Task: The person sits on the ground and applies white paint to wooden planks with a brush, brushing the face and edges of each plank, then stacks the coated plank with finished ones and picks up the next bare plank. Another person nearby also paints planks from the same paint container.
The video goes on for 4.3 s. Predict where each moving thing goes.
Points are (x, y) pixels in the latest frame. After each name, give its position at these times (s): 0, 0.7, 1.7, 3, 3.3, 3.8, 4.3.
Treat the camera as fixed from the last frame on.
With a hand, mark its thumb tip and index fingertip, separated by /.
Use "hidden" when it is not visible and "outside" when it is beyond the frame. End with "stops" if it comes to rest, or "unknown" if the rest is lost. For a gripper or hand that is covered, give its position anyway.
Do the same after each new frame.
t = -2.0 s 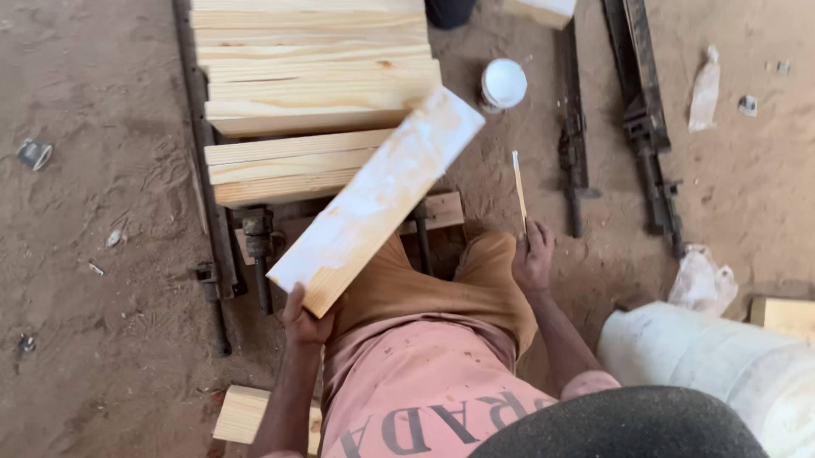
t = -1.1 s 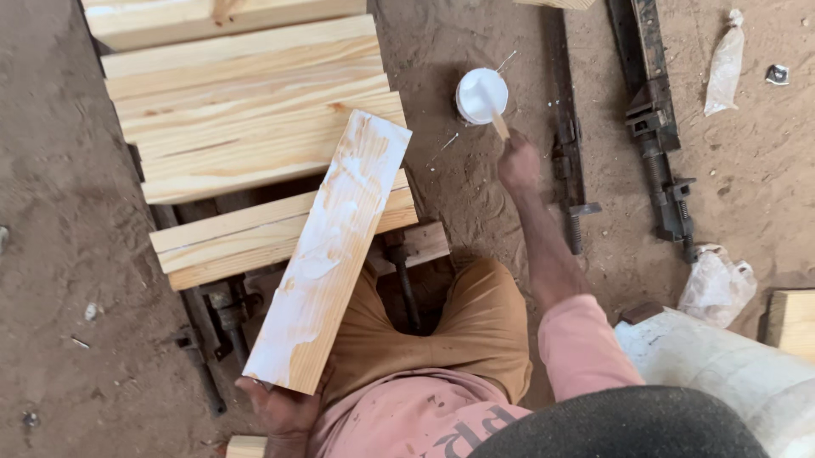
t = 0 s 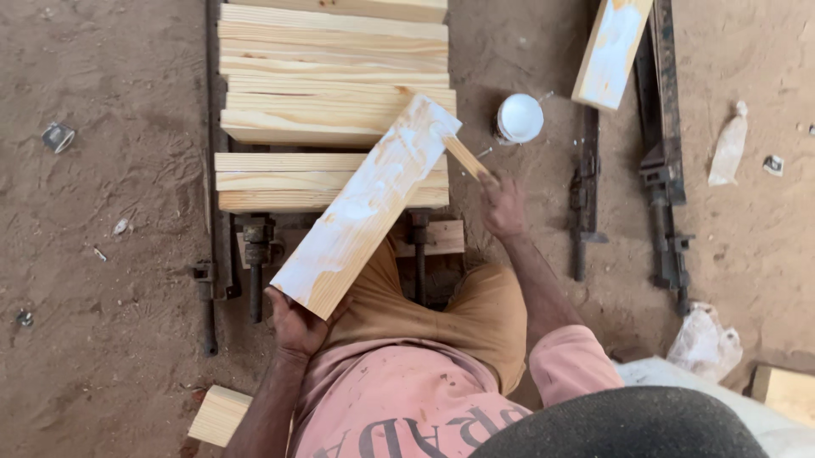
flat wooden spreading stick: (461, 153) (403, 218) (393, 237) (383, 254) (361, 302) (438, 215) (449, 182)
left hand: (263, 289)/(310, 265) (271, 291)/(319, 268) (269, 280)/(314, 254) (261, 271)/(319, 241) (260, 275)/(315, 245) (269, 278)/(317, 249) (285, 277)/(323, 254)
right hand: (485, 191)/(480, 170) (434, 246)/(427, 234) (420, 263)/(412, 246) (422, 287)/(413, 269) (410, 327)/(393, 307) (456, 250)/(450, 236) (466, 229)/(464, 209)

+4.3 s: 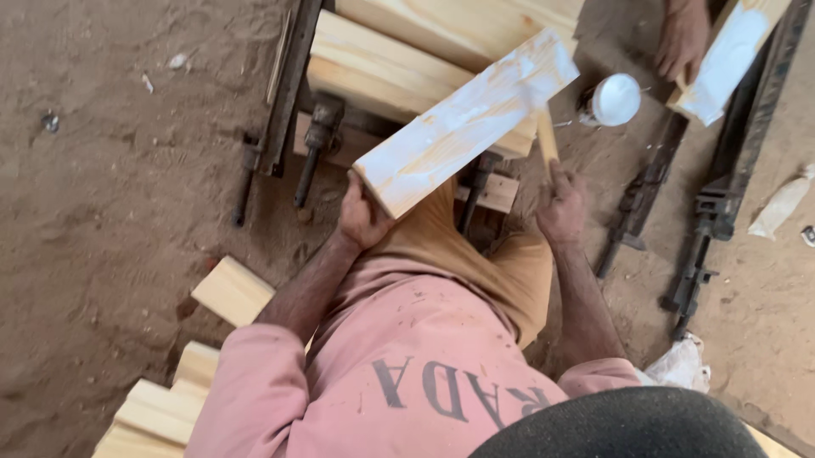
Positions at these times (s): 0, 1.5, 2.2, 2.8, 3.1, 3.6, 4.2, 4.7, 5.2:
flat wooden spreading stick: (545, 130) (572, 66) (545, 60) (508, 90) (593, 73) (558, 34) (510, 100) (457, 141) (472, 137)
right hand: (542, 184)/(549, 163) (555, 112)/(562, 90) (575, 110)/(564, 88) (528, 141)/(526, 117) (582, 117)/(591, 90) (577, 43)/(576, 43) (517, 151)/(521, 126) (483, 191)/(473, 168) (494, 186)/(491, 166)

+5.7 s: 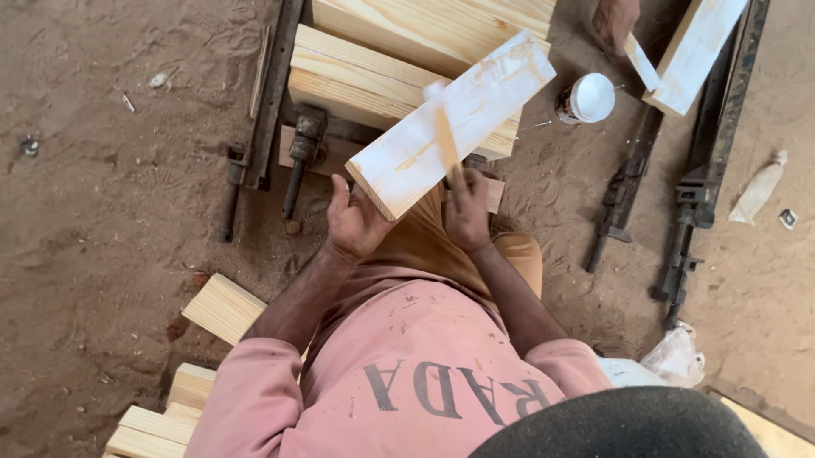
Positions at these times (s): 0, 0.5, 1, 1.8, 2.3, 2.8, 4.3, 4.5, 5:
pine plank coated white: (452, 123) (452, 124) (456, 123) (455, 123) (449, 124) (426, 128) stops
flat wooden spreading stick: (444, 132) (474, 203) (443, 228) (426, 205) (443, 187) (617, 114) (530, 90) (543, 77) (561, 87)
left hand: (332, 174)/(384, 158) (330, 178)/(383, 159) (334, 176)/(387, 158) (332, 175)/(386, 157) (328, 177)/(378, 160) (321, 172)/(350, 164) stops
right hand: (451, 192)/(460, 163) (498, 251)/(494, 234) (474, 262)/(470, 241) (467, 241)/(460, 219) (478, 231)/(464, 211) (621, 141)/(619, 140) (535, 144)/(539, 130) (536, 138)/(540, 129) (553, 139)/(561, 118)

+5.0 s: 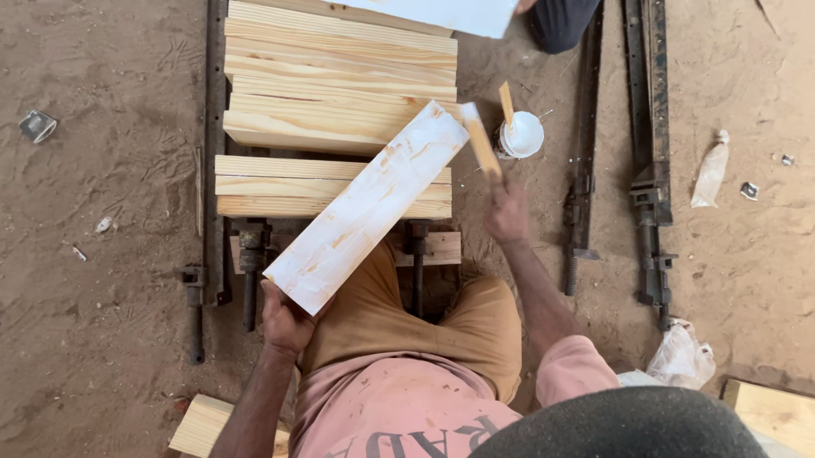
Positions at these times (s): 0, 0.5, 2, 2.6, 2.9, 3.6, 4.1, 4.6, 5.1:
pine plank coated white: (367, 207) (368, 207) (345, 161) (335, 153) (334, 171) (338, 158) stops
flat wooden spreading stick: (480, 141) (465, 177) (529, 121) (499, 107) (503, 133) (500, 132) (504, 116) (531, 148) (530, 188)
pine plank with orange grain: (343, 108) (343, 108) (343, 108) (343, 108) (343, 108) (343, 108) (343, 108) (332, 150) (356, 239)
bare pine plank with wavy grain: (335, 125) (335, 125) (335, 125) (335, 125) (335, 125) (341, 142) stops
left hand: (261, 281)/(299, 263) (264, 279)/(299, 261) (187, 112)/(229, 121) (171, 74)/(216, 104) (201, 91)/(225, 118) (225, 95)/(240, 125) (235, 62)/(238, 76) (194, 151)/(195, 154) (261, 310)/(262, 301)
right hand: (486, 190)/(488, 169) (481, 222)/(486, 198) (488, 161)/(491, 156) (469, 146)/(469, 144) (465, 149)/(463, 149) (467, 149)/(452, 145) (471, 126)/(467, 127) (494, 170)/(483, 168) (522, 220)/(523, 218)

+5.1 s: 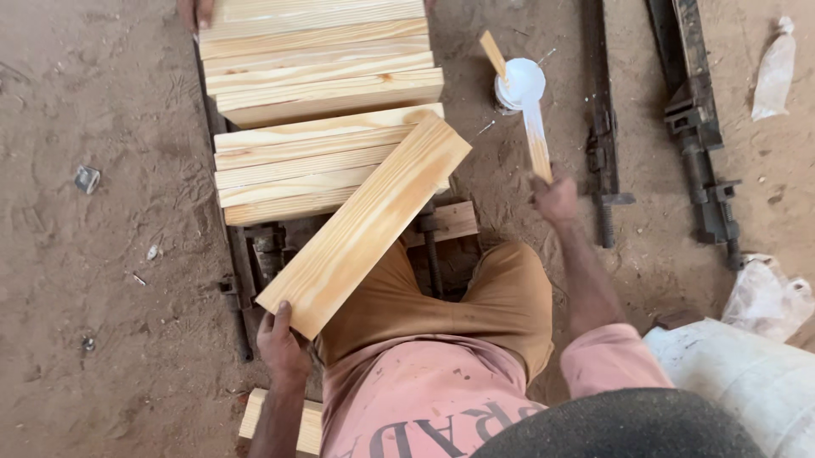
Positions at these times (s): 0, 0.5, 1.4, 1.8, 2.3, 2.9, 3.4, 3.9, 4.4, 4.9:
flat wooden spreading stick: (536, 137) (535, 90) (533, 92) (527, 116) (525, 129) (495, 156) (477, 140) (430, 188) (489, 147) (485, 157)
pine plank with orange grain: (364, 225) (359, 242) (364, 257) (362, 257) (363, 248) (371, 232) stops
left hand: (284, 306)/(287, 297) (274, 325)/(285, 318) (282, 326)/(283, 319) (280, 324)/(280, 318) (279, 323)/(290, 318) (289, 309)/(295, 301) (297, 290)/(309, 278) (298, 291)/(311, 277) (299, 295)/(308, 283) (298, 295)/(308, 285)
right hand: (533, 174)/(536, 170) (553, 103)/(551, 104) (546, 104)/(545, 105) (528, 117)/(524, 115) (526, 140)/(522, 138) (513, 176)/(507, 178) (502, 176)/(500, 158) (464, 216)/(458, 197) (510, 183)/(511, 165) (501, 193)/(500, 171)

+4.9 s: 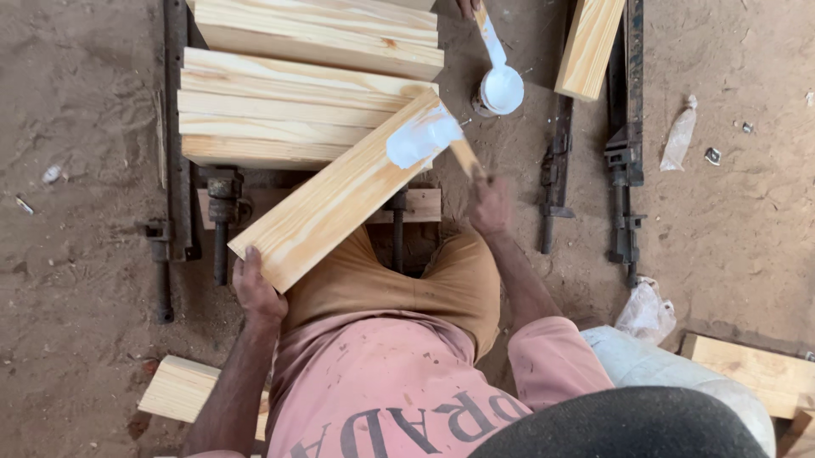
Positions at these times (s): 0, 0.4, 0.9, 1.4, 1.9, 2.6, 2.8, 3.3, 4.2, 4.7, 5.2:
flat wooden spreading stick: (460, 146) (454, 138) (453, 102) (444, 115) (416, 141) (445, 161) (489, 127) (514, 101) (484, 132) (444, 155) (439, 139)
pine plank with orange grain: (345, 191) (344, 191) (350, 188) (347, 189) (354, 188) (354, 190) (354, 187) (344, 194) (336, 207) (348, 191) (355, 185)
left hand: (248, 246)/(258, 240) (247, 246)/(258, 239) (250, 246)/(259, 236) (243, 247)/(262, 226) (253, 250)/(274, 230) (249, 253)/(269, 233) (248, 253)/(271, 237) (278, 276)/(253, 259) (213, 275)/(237, 264) (230, 259)/(257, 243) (248, 247)/(273, 229)
right hand: (467, 184)/(470, 163) (465, 190)/(466, 173) (465, 144)/(464, 124) (454, 152)/(454, 132) (434, 174)/(434, 159) (457, 198)/(458, 177) (502, 170)/(505, 156) (522, 129)/(520, 128) (491, 147)/(485, 144) (469, 186)/(468, 170) (460, 181)/(456, 167)

